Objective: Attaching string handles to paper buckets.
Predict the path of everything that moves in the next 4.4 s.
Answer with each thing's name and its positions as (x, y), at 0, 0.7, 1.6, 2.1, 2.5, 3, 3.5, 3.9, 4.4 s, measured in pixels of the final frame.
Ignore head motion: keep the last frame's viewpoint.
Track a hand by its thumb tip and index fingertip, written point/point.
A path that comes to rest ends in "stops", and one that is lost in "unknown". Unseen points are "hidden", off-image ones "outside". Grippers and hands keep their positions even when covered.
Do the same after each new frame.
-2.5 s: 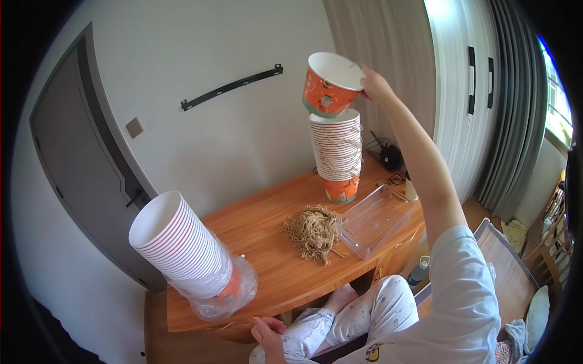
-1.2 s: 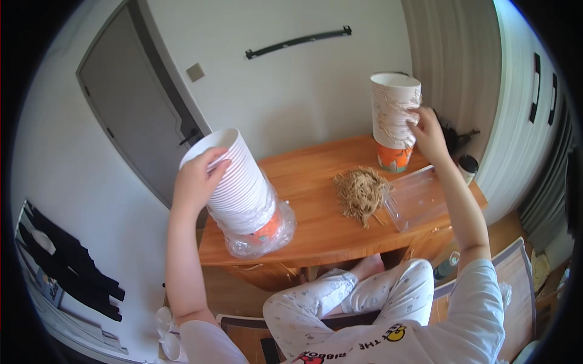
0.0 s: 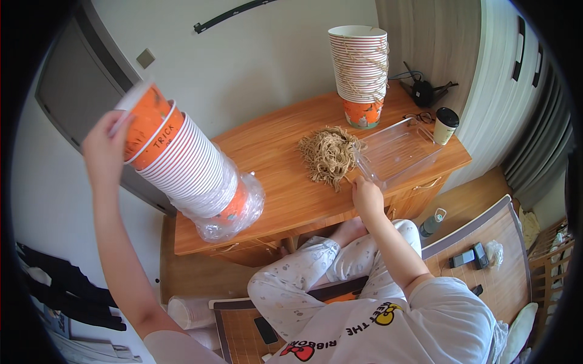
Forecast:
orange paper bucket with white inside: (145, 121) (292, 193) (297, 199) (297, 199) (297, 199) (297, 199) (297, 201) (305, 197) (305, 197)
piece of tan twine: (350, 179) hidden (368, 235) (353, 243) (339, 296) (333, 270) (315, 241) (302, 236) (301, 232)
left hand: (126, 115)/(123, 116) (294, 219)/(288, 216) (295, 282)/(300, 242) (341, 281)/(346, 273) (335, 293)/(344, 302) (335, 274)/(338, 273) (311, 242)/(312, 242) (304, 238)/(301, 241) (303, 234)/(299, 237)
right hand: (355, 184)/(358, 185) (409, 211)/(410, 209) (370, 319)/(368, 319) (343, 285)/(339, 280) (342, 296)/(333, 290) (335, 269)/(332, 262) (331, 219)/(320, 212) (320, 226)/(312, 221) (320, 228)/(313, 220)

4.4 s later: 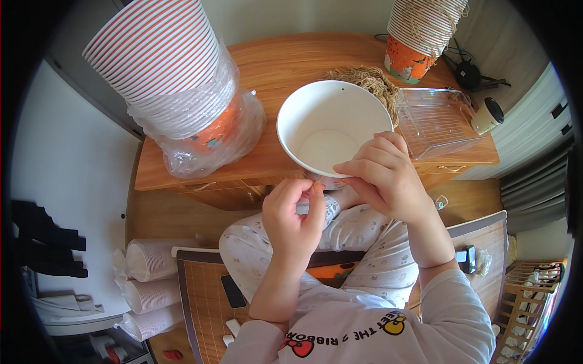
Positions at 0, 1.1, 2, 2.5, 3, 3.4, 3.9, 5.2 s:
orange paper bucket with white inside: (333, 134) (335, 129) (330, 130) (314, 123) stops
piece of tan twine: (318, 183) (329, 174) (334, 190) (329, 183) (319, 180) stops
left hand: (319, 187)/(312, 191) (325, 180)/(321, 178) (331, 187)/(337, 180) (320, 180)/(318, 171) (314, 185)/(315, 174) (314, 187)/(315, 177) (319, 191)/(316, 182) (310, 189)/(315, 177)
right hand: (349, 184)/(345, 170) (347, 183)/(331, 165) (340, 210)/(356, 190) (340, 208)/(348, 197) (332, 200)/(343, 178) (330, 189)/(333, 183) (328, 199)/(330, 187) (325, 197)/(326, 188)

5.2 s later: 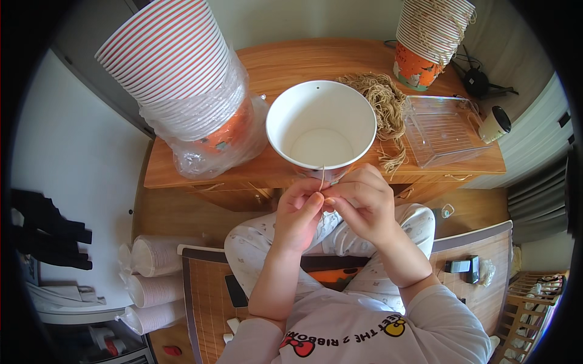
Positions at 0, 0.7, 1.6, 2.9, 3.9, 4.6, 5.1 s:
left hand: (314, 194)/(320, 183) (312, 191)/(308, 184) (319, 196)/(313, 186) (322, 198)/(319, 189) (316, 193)/(313, 187) (317, 192)/(316, 189) (321, 192)/(318, 190)
right hand: (329, 203)/(329, 194) (325, 195)/(319, 182) (323, 191)/(334, 179) (329, 189)/(360, 183) (329, 189)/(352, 181) (333, 188)/(364, 184) (338, 192)/(371, 186)

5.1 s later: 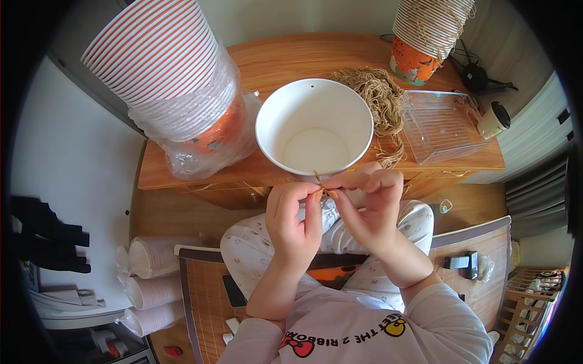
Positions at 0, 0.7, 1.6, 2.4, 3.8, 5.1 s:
piece of tan twine: (322, 185) (324, 185) (324, 185) (325, 186) (327, 185) (331, 202)
left hand: (317, 192)/(313, 189) (317, 192)/(314, 190) (319, 192)/(318, 188) (313, 190)/(311, 183) (322, 179)/(327, 175) (329, 180)/(331, 177)
right hand: (334, 191)/(368, 185) (335, 191)/(367, 185) (333, 192)/(364, 180) (337, 188)/(365, 179) (334, 190)/(350, 179) (325, 229)/(329, 225)

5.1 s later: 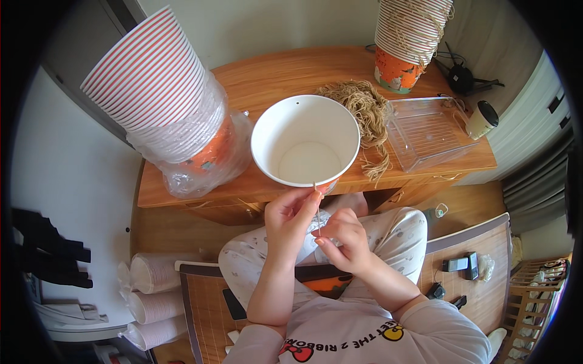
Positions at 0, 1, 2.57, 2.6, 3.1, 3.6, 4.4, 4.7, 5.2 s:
orange paper bucket with white inside: (306, 144) (335, 250) (307, 152) stops
piece of tan twine: (318, 215) (376, 233) (363, 161) (363, 161) (360, 160) (360, 164) (360, 144) (361, 144) (346, 131)
left hand: (314, 194)/(317, 192) (267, 227)/(323, 211) (284, 228)/(307, 223) (279, 229)/(303, 226) (311, 227)/(319, 245) (333, 234)/(335, 230) (306, 208)/(307, 215) (304, 206)/(306, 213) (309, 201)/(308, 208)
right hand: (314, 241)/(317, 237) (390, 223)/(393, 225) (377, 187)/(378, 184) (378, 185)/(378, 182) (351, 227)/(364, 201) (340, 231)/(360, 207) (342, 224)/(358, 206) (344, 223)/(360, 209) (310, 220)/(307, 178)

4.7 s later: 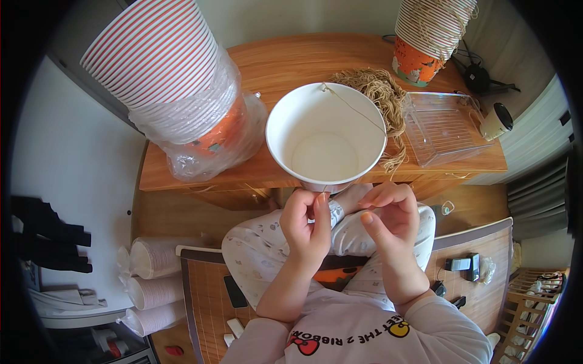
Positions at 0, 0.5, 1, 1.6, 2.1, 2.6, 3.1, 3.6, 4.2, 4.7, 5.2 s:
piece of tan twine: (382, 134) (367, 119) (372, 121) (384, 137) (384, 136) (379, 155) (382, 150) (381, 151) (370, 153) (359, 135) (360, 135)
left hand: (318, 195)/(319, 202) (325, 190)/(322, 198) (329, 195)/(321, 195) (314, 195)/(327, 193) (329, 202)/(331, 191) (330, 196)/(324, 190) (329, 193)/(320, 189) (328, 205)/(322, 190) (330, 206)/(324, 198) (320, 199)/(315, 195) (320, 200)/(311, 193)
right hand: (361, 216)/(379, 202) (327, 211)/(327, 166) (331, 209)/(328, 187) (343, 239)/(330, 225) (338, 207)/(346, 195) (342, 216)/(347, 210) (337, 213)/(363, 205) (342, 209)/(358, 207) (340, 203)/(354, 201) (328, 198)/(335, 194) (327, 201)/(334, 196)

